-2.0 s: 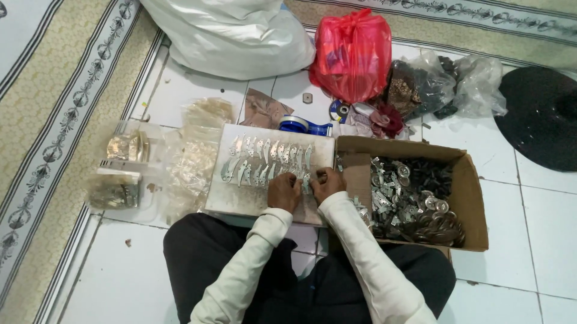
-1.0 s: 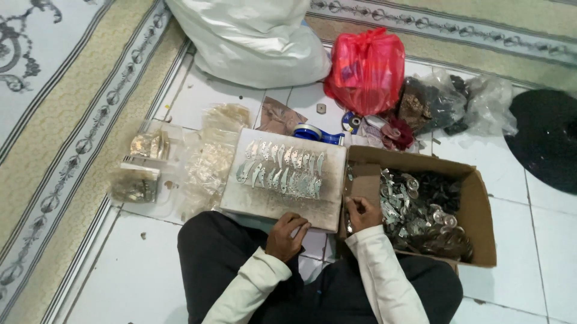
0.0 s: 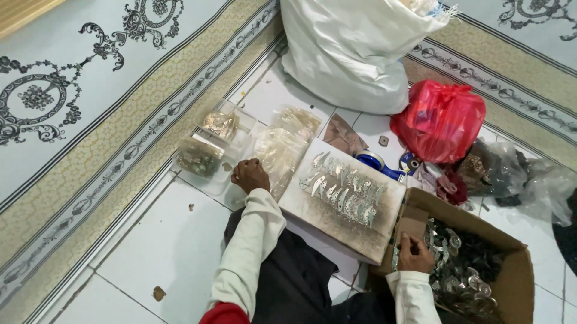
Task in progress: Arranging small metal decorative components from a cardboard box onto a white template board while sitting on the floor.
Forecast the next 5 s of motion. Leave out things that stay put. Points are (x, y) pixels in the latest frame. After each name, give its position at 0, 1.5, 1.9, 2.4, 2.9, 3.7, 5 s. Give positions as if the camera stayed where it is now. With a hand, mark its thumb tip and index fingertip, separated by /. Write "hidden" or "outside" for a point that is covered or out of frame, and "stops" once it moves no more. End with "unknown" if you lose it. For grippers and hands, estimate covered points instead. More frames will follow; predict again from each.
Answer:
small clear plastic bag: (269, 160) (325, 212) (319, 237) (311, 247) (321, 249) (342, 257) (340, 194)
left hand: (260, 166)/(260, 163) (301, 206)/(298, 206) (302, 239)/(288, 224) (322, 264)/(323, 264) (331, 262)/(324, 256) (336, 260)/(341, 260) (331, 194)/(337, 189)
right hand: (406, 235)/(407, 236) (346, 246)/(345, 239) (340, 251)/(342, 246) (324, 275)/(327, 273) (328, 264)/(335, 256) (349, 267)/(353, 257) (375, 199)/(380, 196)

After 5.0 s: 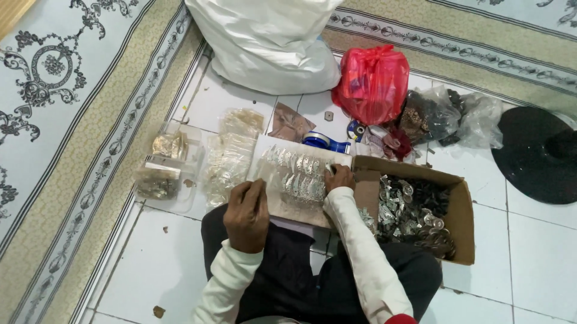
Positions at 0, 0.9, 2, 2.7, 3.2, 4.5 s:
small clear plastic bag: (269, 183) (273, 183) (278, 186) (280, 189) (281, 190) (275, 204)
left hand: (262, 184)/(264, 179) (271, 191)/(271, 186) (274, 191)/(274, 188) (275, 189)/(273, 187) (275, 190)/(273, 187) (268, 190)/(268, 184)
right hand: (328, 171)/(334, 167) (324, 173)/(328, 168) (318, 171)/(324, 167) (321, 169)/(326, 168) (322, 171)/(327, 168) (280, 220)/(282, 206)

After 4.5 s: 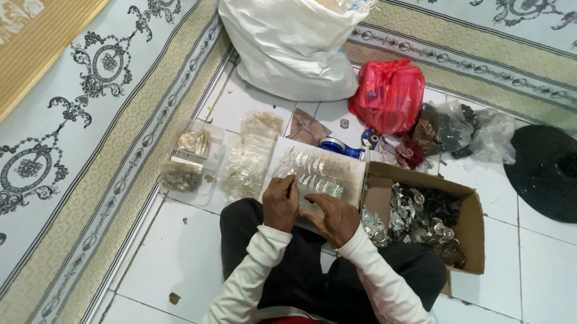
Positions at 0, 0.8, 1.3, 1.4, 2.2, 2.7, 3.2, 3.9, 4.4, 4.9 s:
curved silver metal ornament: hidden (324, 168) (324, 168) (324, 167) (321, 161) (335, 174) (328, 177) hidden hidden hidden
curved silver metal ornament: hidden hidden hidden hidden hidden (306, 160) (306, 160) (309, 159) (314, 160) (323, 160)
left hand: (295, 183)/(295, 178) (292, 187)/(289, 186) (288, 186)/(286, 185) (288, 187)/(285, 185) (286, 190)/(284, 190) (299, 187)/(297, 186) (295, 188)/(295, 186) (282, 187)/(280, 184) stops
right hand: (305, 211)/(307, 199) (323, 170)/(331, 166) (322, 168)/(327, 165) (321, 169)/(328, 165) (321, 166)/(325, 164) (340, 179)/(337, 176) (333, 183)/(328, 177) (307, 160)/(313, 156) (314, 161)/(319, 160) (327, 171)/(328, 162)

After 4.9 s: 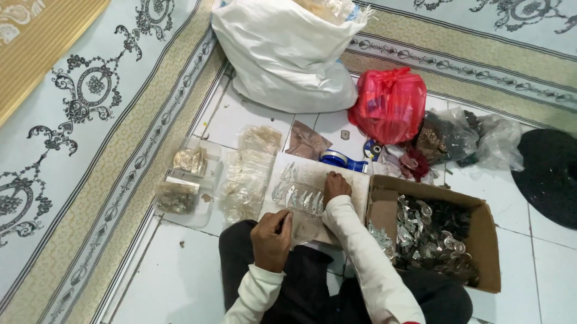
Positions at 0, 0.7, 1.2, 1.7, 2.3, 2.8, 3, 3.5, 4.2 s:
small clear plastic bag: (303, 228) (316, 232) (313, 229) (305, 228) (306, 229) (309, 227) (305, 229) (303, 226) (299, 228)
curved silver metal ornament: (328, 176) (325, 224) hidden hidden hidden hidden hidden hidden hidden
curved silver metal ornament: hidden (298, 177) (298, 177) (308, 174) (321, 173) (323, 211) (309, 219) hidden hidden
curved silver metal ornament: (288, 172) (288, 172) (288, 172) (288, 172) (288, 172) (288, 172) (288, 172) (293, 169) (308, 165)
left hand: (291, 217)/(289, 211) (305, 214)/(306, 213) (301, 215)/(300, 213) (292, 218)/(291, 214) (293, 219)/(292, 214) (299, 212)/(299, 211) (300, 215)/(299, 209) (291, 216)/(289, 210) (288, 215)/(286, 210)
right hand: (333, 187)/(334, 179) (325, 226)/(330, 218) (312, 180)/(318, 175) (307, 178)/(312, 171) (323, 178)/(326, 176) (328, 209)/(322, 208) (312, 226)/(309, 216) (288, 171)/(302, 167) (311, 178)/(312, 170)

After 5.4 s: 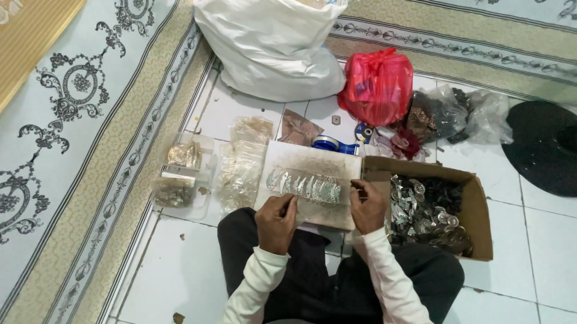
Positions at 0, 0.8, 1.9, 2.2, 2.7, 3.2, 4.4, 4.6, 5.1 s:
curved silver metal ornament: (336, 193) (336, 192) (306, 204) hidden hidden hidden hidden hidden hidden
curved silver metal ornament: (323, 190) (323, 190) (323, 190) (323, 190) (323, 190) (327, 188) (316, 205) (302, 208) hidden
right hand: (354, 190)/(353, 182) (336, 196)/(342, 192) (309, 209)/(304, 202) (307, 215)/(307, 204) (339, 184)/(338, 177) (322, 189)/(331, 185) (320, 205)/(321, 196) (309, 210)/(303, 204) (299, 219)/(303, 209)

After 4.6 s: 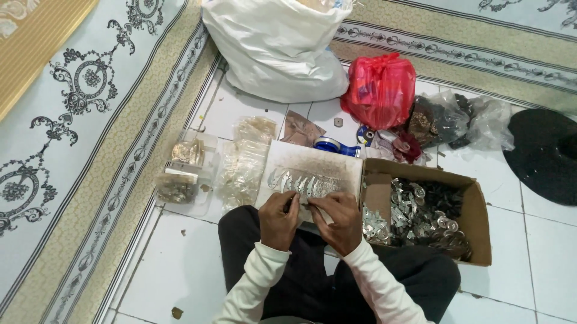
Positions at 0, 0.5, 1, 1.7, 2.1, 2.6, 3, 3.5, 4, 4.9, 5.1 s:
small clear plastic bag: (305, 211) (301, 204) (302, 205) (301, 205) (303, 205) (300, 205) (290, 206) (291, 206) (289, 206) (284, 207) (282, 208)
curved silver metal ornament: (311, 186) (313, 185) (315, 184) (323, 187) (334, 173) hidden hidden hidden hidden hidden hidden
curved silver metal ornament: hidden hidden (296, 182) (296, 182) (296, 182) (296, 182) (302, 182) (304, 184) (314, 182) hidden hidden
left hand: (297, 194)/(297, 194) (291, 193)/(290, 191) (289, 195)/(289, 192) (288, 194)/(288, 193) (290, 194)/(290, 193) (287, 195)/(287, 193) (276, 196)/(276, 194) (275, 196)/(275, 194) (276, 196)/(275, 195) (270, 199)/(269, 197) (268, 199)/(267, 197)
right hand: (313, 205)/(307, 199) (303, 214)/(307, 204) (308, 190)/(319, 183) (322, 200)/(327, 191) (338, 175)/(331, 173) (318, 189)/(309, 181) (301, 183)/(308, 181) (297, 185)/(310, 182) (315, 186)/(319, 184) (309, 175)/(309, 170) (281, 184)/(293, 178)

